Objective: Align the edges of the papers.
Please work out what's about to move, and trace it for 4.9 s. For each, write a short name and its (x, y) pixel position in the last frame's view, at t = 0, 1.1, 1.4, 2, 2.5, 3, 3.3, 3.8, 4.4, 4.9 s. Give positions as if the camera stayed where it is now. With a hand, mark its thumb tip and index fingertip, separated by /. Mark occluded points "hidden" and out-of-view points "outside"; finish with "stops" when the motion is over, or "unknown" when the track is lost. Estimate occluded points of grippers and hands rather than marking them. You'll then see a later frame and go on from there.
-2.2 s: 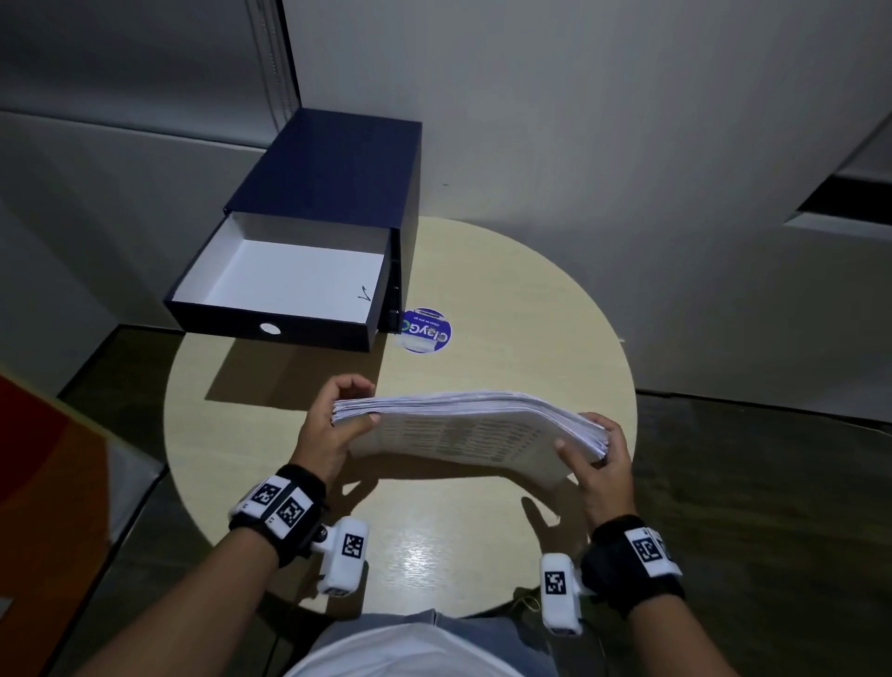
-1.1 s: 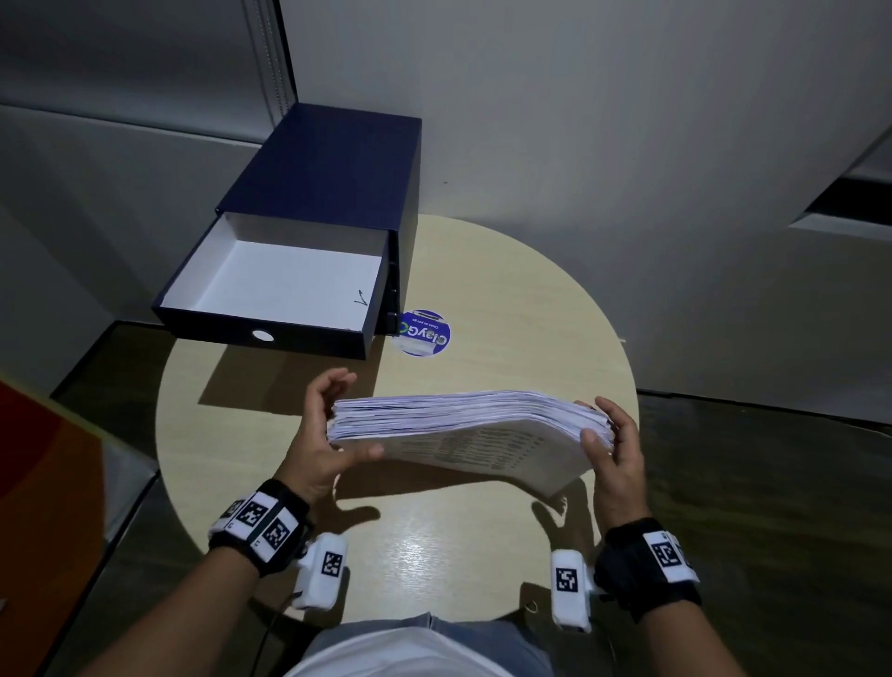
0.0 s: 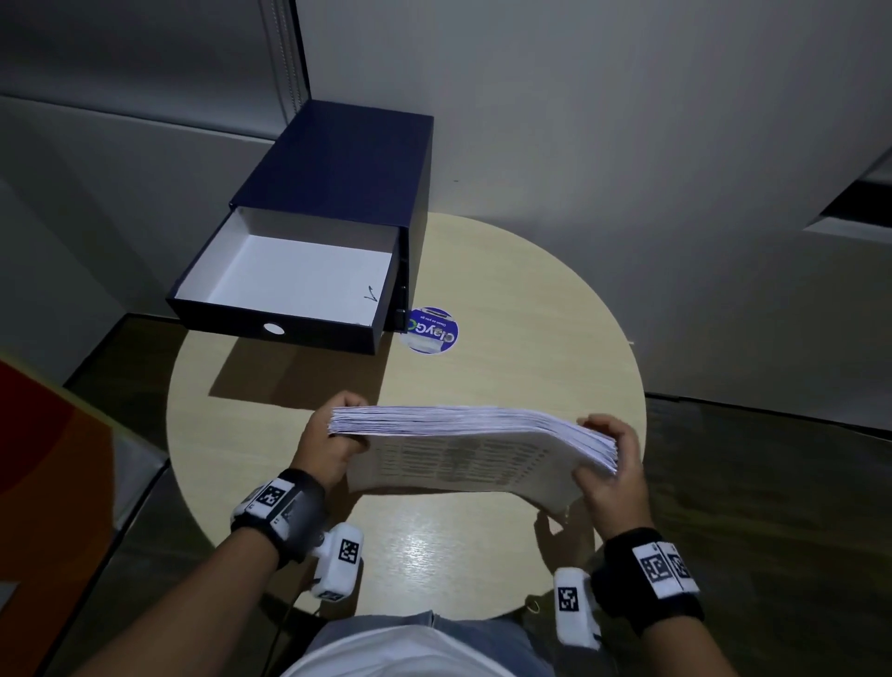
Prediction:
stack of printed papers: (471, 447) (463, 437) (489, 403) (476, 394) (473, 406) (470, 402) (474, 389) (472, 395) stops
left hand: (366, 447)/(368, 425) (410, 413)/(418, 400) (407, 375)/(391, 346) (427, 357)/(411, 336) (438, 376)/(423, 342) (406, 338)/(405, 319) (421, 351)/(405, 317) (417, 364)/(402, 315) (375, 312)/(413, 302) (386, 310)/(411, 302)
right hand: (572, 472)/(587, 422) (480, 416)/(482, 406) (553, 371)/(544, 355) (541, 402)/(551, 366) (541, 364)/(567, 303) (527, 374)/(569, 319) (533, 385)/(553, 348) (533, 406)/(563, 358) (586, 351)/(549, 365) (578, 364)/(553, 365)

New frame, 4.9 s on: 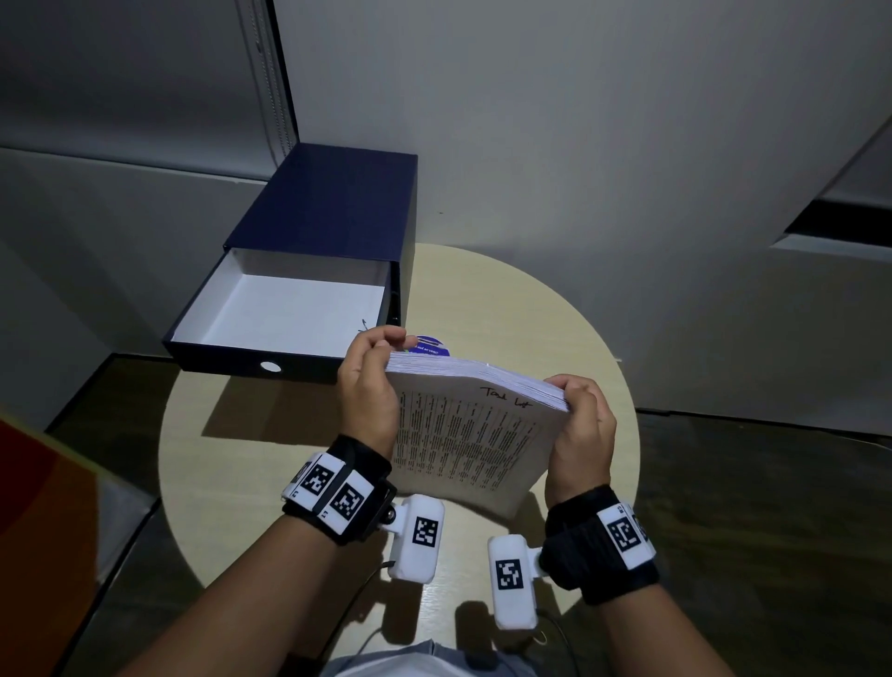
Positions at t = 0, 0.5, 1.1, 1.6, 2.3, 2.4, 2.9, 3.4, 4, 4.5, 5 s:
stack of printed papers: (471, 429) (473, 425) (462, 422) (461, 431) (425, 433) (502, 426) (443, 435) (475, 450) (455, 453) (450, 464) (448, 467)
left hand: (382, 345)/(406, 336) (409, 368)/(418, 349) (403, 396)/(394, 377) (404, 404)/(395, 374) (396, 421)/(392, 381) (400, 419)/(396, 376) (392, 422)/(398, 384) (411, 436)/(413, 410) (359, 445)/(352, 424) (352, 431)/(349, 431) (335, 424)/(344, 428)
right hand: (568, 388)/(544, 390) (548, 410)/(548, 384) (526, 438)/(533, 415) (523, 448)/(536, 412) (400, 431)/(434, 327) (368, 445)/(391, 350) (443, 443)/(467, 359) (506, 407)/(525, 401) (534, 476)/(550, 441) (547, 450)/(557, 441) (565, 446)/(555, 443)

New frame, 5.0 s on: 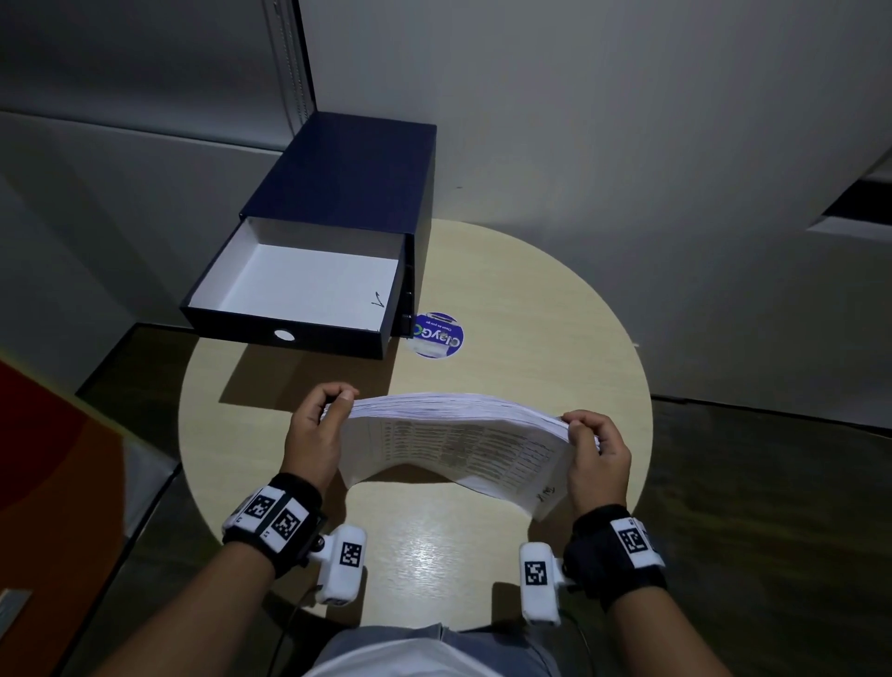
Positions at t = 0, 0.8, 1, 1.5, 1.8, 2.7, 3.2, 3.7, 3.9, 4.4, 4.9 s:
stack of printed papers: (457, 441) (458, 440) (461, 434) (475, 436) (497, 417) (481, 411) (490, 412) (490, 412) (492, 408) (486, 404) (486, 419)
left hand: (347, 394)/(356, 399) (354, 422)/(355, 415) (352, 414)/(351, 408) (379, 404)/(359, 356) (457, 369)/(470, 354) (420, 381)/(411, 353) (430, 368)/(417, 342) (410, 320)/(425, 323) (429, 343)/(420, 320) (420, 365)/(427, 336) (422, 386)/(422, 348)
right hand: (577, 425)/(567, 421) (559, 452)/(566, 432) (562, 445)/(571, 421) (584, 424)/(579, 408) (552, 361)/(530, 341) (555, 417)/(572, 385) (563, 394)/(594, 371) (594, 362)/(579, 370) (580, 370)/(587, 362) (558, 401)/(575, 366) (557, 414)/(588, 372)

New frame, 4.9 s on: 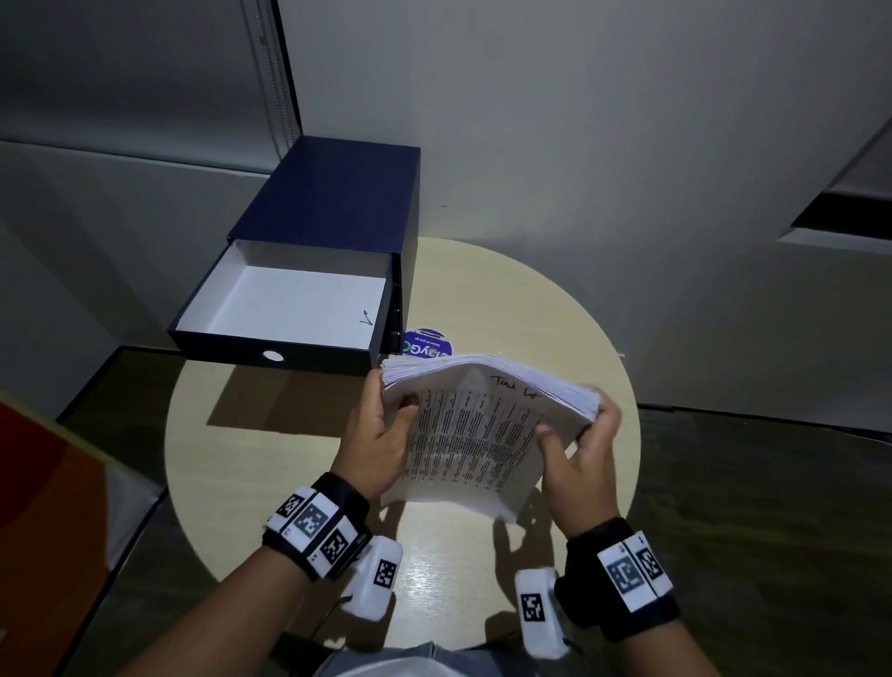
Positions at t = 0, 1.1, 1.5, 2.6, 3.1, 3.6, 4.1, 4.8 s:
stack of printed papers: (474, 433) (463, 461) (483, 405) (484, 416) (475, 428) (497, 406) (473, 432) (448, 441)
left hand: (410, 402)/(409, 364) (399, 403)/(398, 366) (416, 378)/(398, 342) (426, 398)/(416, 357) (411, 415)/(402, 373) (402, 415)/(406, 380) (433, 410)/(440, 379) (366, 431)/(369, 417)
right hand: (542, 426)/(571, 384) (545, 418)/(552, 376) (558, 395)/(576, 367) (548, 431)/(575, 389) (535, 440)/(559, 404) (410, 438)/(426, 349) (491, 404)/(480, 379) (543, 455)/(543, 448)

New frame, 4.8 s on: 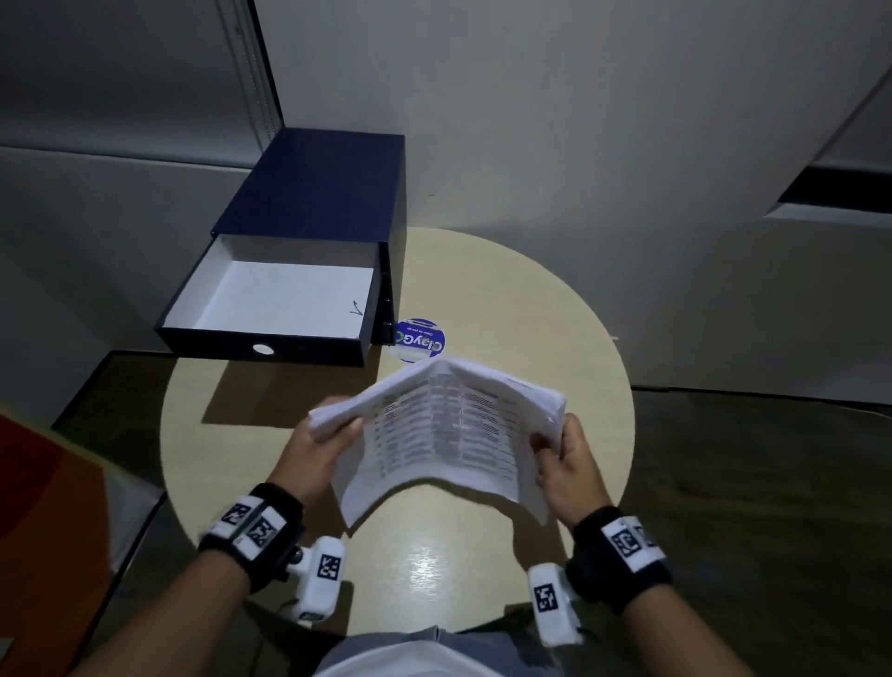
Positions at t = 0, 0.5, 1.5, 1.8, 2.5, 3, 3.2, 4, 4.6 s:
stack of printed papers: (443, 426) (456, 433) (453, 436) (452, 437) (490, 411) (485, 375) (466, 406) (463, 404) (457, 411)
left hand: (361, 420)/(363, 406) (380, 431)/(369, 419) (359, 458)/(350, 425) (349, 447)/(351, 435) (418, 366)/(424, 350) (412, 375)/(400, 325) (409, 395)/(398, 365) (404, 400)/(389, 362) (398, 407)/(382, 375)
right hand: (538, 436)/(538, 429) (543, 453)/(563, 429) (552, 460)/(567, 429) (554, 450)/(562, 432) (557, 329)/(614, 270) (553, 378)/(574, 350) (531, 420)/(549, 388) (523, 427)/(550, 391) (515, 431)/(531, 401)

